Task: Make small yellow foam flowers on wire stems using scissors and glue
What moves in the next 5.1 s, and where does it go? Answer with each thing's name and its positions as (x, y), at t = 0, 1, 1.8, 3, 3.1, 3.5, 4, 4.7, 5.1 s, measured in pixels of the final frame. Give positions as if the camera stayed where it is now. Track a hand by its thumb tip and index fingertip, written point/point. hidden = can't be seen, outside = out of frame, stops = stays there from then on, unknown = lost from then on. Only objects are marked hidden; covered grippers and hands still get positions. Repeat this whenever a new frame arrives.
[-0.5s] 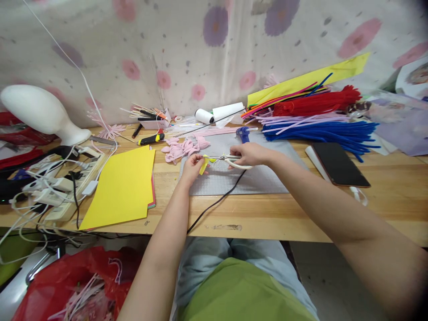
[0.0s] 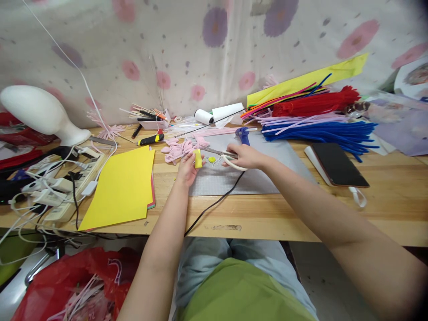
white-handled scissors: (225, 157) (220, 160) (226, 158) (218, 141) (213, 142) (210, 147) (210, 143) (217, 149) (216, 160)
left hand: (198, 153)/(194, 153) (198, 153)/(194, 154) (200, 157)/(197, 156) (202, 155)/(201, 156) (203, 157)/(201, 154) (208, 162)/(202, 152) (207, 158)/(204, 161) (202, 158)/(200, 154) (194, 153)/(193, 152)
right hand: (222, 165)/(228, 157) (216, 165)/(223, 159) (226, 166)/(232, 157) (210, 152)/(219, 147) (205, 153)/(213, 146) (207, 157)/(210, 149) (207, 151)/(211, 144) (215, 157)/(220, 150) (213, 168)/(218, 159)

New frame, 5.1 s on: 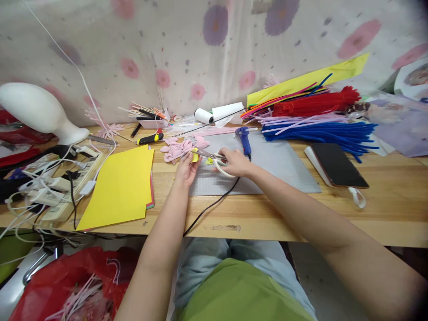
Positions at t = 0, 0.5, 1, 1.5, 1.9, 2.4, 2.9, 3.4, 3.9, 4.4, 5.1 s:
white-handled scissors: (216, 160) (216, 160) (213, 161) (216, 158) (206, 147) (213, 143) (229, 158) (224, 159) (215, 162) (221, 159) (223, 162)
left hand: (193, 153)/(193, 151) (193, 153)/(194, 151) (194, 154)/(194, 151) (195, 152)/(196, 151) (200, 153)/(201, 150) (204, 156)/(203, 158) (203, 157)/(201, 157) (203, 156)/(201, 157) (198, 152)/(197, 154) (202, 154)/(200, 154) (196, 150)/(200, 159)
right hand: (213, 169)/(218, 159) (212, 168)/(218, 159) (210, 169)/(218, 160) (212, 162)/(222, 160) (201, 157)/(207, 150) (204, 154)/(213, 148) (227, 170)/(230, 158) (222, 166)/(229, 160) (210, 168)/(218, 161) (216, 165)/(224, 159) (222, 172)/(226, 163)

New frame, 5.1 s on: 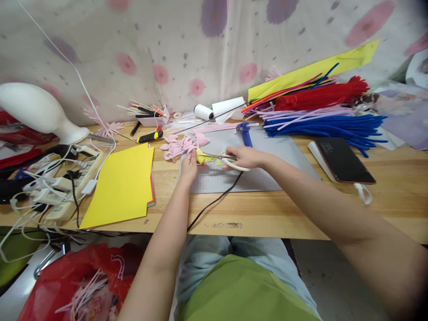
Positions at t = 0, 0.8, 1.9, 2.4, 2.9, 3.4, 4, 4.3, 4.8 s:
white-handled scissors: (223, 159) (219, 152) (222, 150) (224, 153) (223, 154) (228, 153) (246, 150) (293, 153) (270, 142)
small yellow foam strip: (200, 156) (197, 156) (200, 148) (201, 145) (202, 148) (197, 152) (188, 144) (178, 142) (205, 139)
left hand: (195, 147)/(200, 156) (187, 146)/(196, 154) (200, 151)/(200, 149) (204, 149)/(201, 148) (204, 149)/(202, 150) (195, 149)/(199, 150) (188, 146)/(188, 145) (178, 146)/(178, 143) (202, 142)/(203, 136)
right hand: (222, 169)/(227, 160) (212, 160)/(220, 155) (219, 160)/(222, 151) (220, 164)/(223, 154) (218, 163)/(224, 156) (219, 156)/(229, 165) (236, 159)/(244, 156) (287, 159)/(290, 159) (270, 146)/(275, 143)

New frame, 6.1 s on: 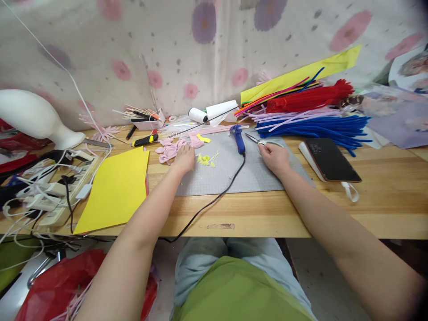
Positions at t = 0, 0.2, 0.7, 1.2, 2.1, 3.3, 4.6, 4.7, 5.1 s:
tiny yellow foam petal: hidden (191, 150) (212, 159) (211, 158) (212, 165) stops
thin wire flower stem: hidden hidden hidden hidden hidden (178, 138) (217, 154) (217, 154) (204, 155)
left hand: (191, 155)/(195, 153) (191, 150)/(192, 149) (210, 158)/(207, 154) (211, 162)/(211, 157) (188, 155)/(190, 156) (181, 143)/(178, 135) (218, 152)/(215, 154) (220, 156)/(217, 155) (205, 155)/(205, 154)
right hand: (260, 146)/(264, 156) (259, 146)/(264, 155) (214, 154)/(220, 152) (218, 153)/(224, 149) (214, 159)/(219, 156) (217, 160)/(219, 159) (218, 154)/(222, 151) (218, 153)/(221, 151) (238, 137)/(245, 134)

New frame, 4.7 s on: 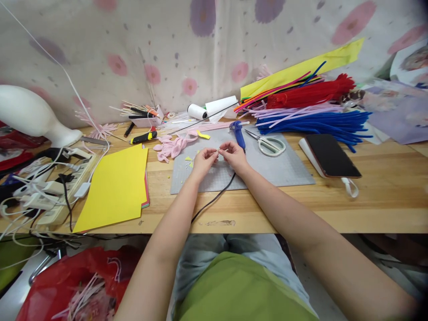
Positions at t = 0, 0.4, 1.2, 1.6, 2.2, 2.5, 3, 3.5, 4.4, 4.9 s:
blue hot glue gun: (238, 132) (238, 132) (232, 148) (227, 151) (225, 153) (226, 153) (226, 155) (245, 137) (242, 136) (242, 136)
thin wire flower stem: (217, 151) (204, 153) (200, 154) (201, 155) (200, 155) (200, 155) stops
left hand: (220, 153)/(217, 152) (205, 152)/(205, 151) (201, 157)/(196, 148) (202, 158)/(197, 148) (202, 159)/(198, 148) (202, 158)/(197, 148) (202, 156)/(196, 148) (201, 152)/(192, 147) stops
right hand: (218, 150)/(221, 148) (239, 134)/(245, 130) (226, 155)/(230, 156) (222, 158)/(226, 157) (221, 160)/(223, 157) (222, 159)/(225, 157) (222, 161)/(226, 158) (235, 142)/(235, 146) (231, 151)/(236, 150) (212, 158)/(213, 159)

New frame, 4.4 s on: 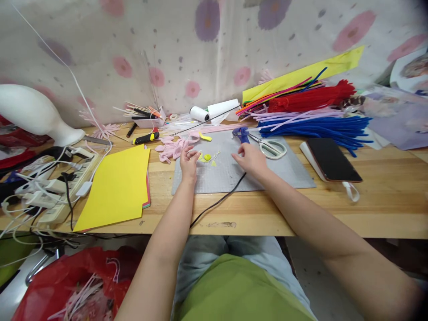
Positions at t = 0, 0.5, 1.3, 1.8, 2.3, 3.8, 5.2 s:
tiny yellow foam petal: (213, 164) (213, 161) (217, 158) (216, 156) stops
thin wire flower stem: (197, 154) (198, 155) (211, 158) stops
left hand: (200, 153)/(193, 148) (202, 153)/(195, 148) (216, 157)/(209, 151) (216, 159)/(210, 152) (216, 162)/(211, 154) (214, 159)/(212, 159) (213, 156)/(211, 158)
right hand: (232, 154)/(237, 153) (213, 160)/(214, 161) (218, 159)/(220, 155) (216, 160)/(219, 156) (215, 160)/(219, 155) (216, 160)/(213, 158) (212, 158)/(215, 159)

